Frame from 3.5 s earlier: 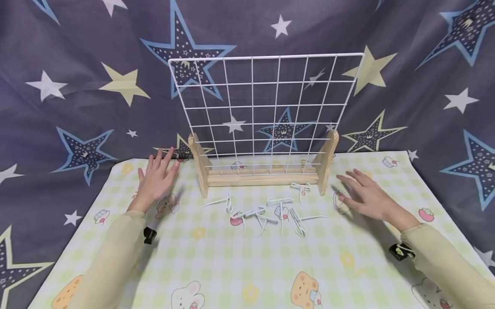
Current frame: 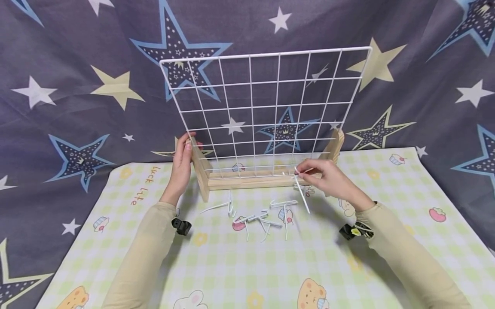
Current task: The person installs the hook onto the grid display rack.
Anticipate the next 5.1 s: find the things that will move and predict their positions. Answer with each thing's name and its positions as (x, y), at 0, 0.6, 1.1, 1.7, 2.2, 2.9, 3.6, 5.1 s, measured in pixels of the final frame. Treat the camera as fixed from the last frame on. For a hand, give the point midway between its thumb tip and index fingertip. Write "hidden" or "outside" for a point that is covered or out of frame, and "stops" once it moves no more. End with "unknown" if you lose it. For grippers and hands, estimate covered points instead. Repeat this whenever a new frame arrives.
white metal hook: (298, 183) (298, 169) (290, 154) (274, 137) (267, 123) stops
right hand: (290, 174) (292, 159) (287, 148) (272, 132) (266, 122) (263, 125) (266, 142) (271, 185)

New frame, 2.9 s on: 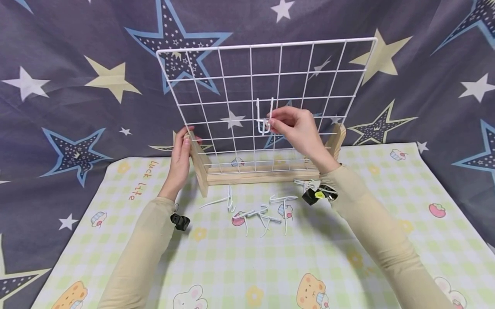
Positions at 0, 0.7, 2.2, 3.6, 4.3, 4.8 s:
right hand: (263, 119) (266, 137) (271, 181) (283, 198) (284, 196) (285, 195)

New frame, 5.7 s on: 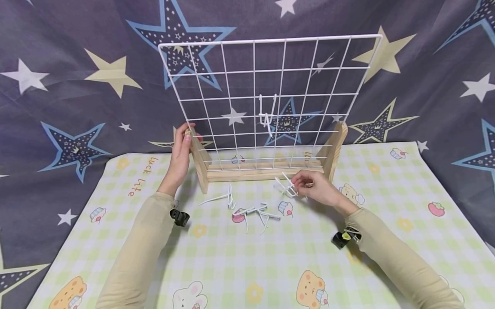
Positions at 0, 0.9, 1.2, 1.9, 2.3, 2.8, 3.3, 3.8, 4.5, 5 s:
white metal hook: (287, 187) (287, 171) (287, 167) (290, 146) (290, 142) (287, 148) stops
right hand: (288, 186) (288, 171) (287, 167) (290, 148) (290, 144) (287, 149) (286, 152) (289, 156) (296, 161) (296, 172)

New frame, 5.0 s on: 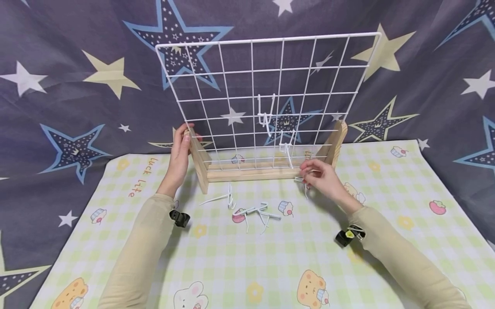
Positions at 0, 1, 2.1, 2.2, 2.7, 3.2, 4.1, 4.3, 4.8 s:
white metal hook: (304, 181) (304, 182) (305, 183) (305, 183) (308, 192) (309, 176) (309, 151) (310, 146) (315, 131)
right hand: (296, 171) (301, 192) (305, 190) (306, 189) (308, 184) (310, 172) (314, 149) (317, 144) (323, 129)

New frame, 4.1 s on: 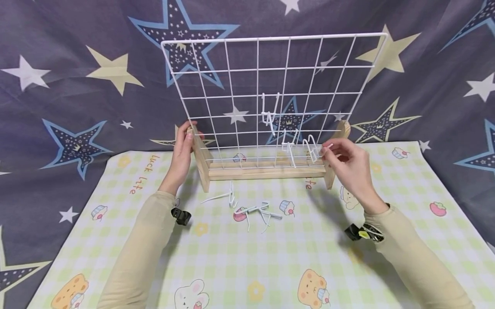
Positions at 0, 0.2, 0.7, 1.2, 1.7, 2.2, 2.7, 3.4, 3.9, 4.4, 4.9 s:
white metal hook: (313, 150) (314, 146) (320, 131) (327, 113) (322, 103) (320, 99) (325, 99) (321, 105) (320, 102) (319, 106) (319, 107)
right hand: (317, 149) (320, 144) (327, 129) (336, 112) (328, 102) (326, 101) (323, 102) (314, 117) (314, 110) (315, 115) (312, 133)

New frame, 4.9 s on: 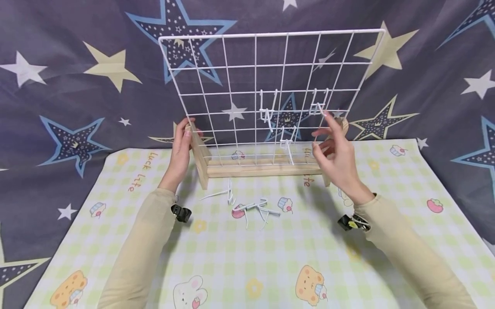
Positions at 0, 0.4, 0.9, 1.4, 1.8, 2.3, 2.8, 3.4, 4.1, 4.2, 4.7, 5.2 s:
white metal hook: (269, 213) (269, 213) (269, 213) (269, 213) (269, 213) (271, 210) (272, 210) (274, 211) (285, 201) (285, 199) (292, 199) (284, 200)
right hand: (310, 130) (301, 150) (288, 170) (274, 189) (267, 203) (270, 206) (271, 207) (276, 206) (287, 198) (287, 198) (294, 198) (287, 198)

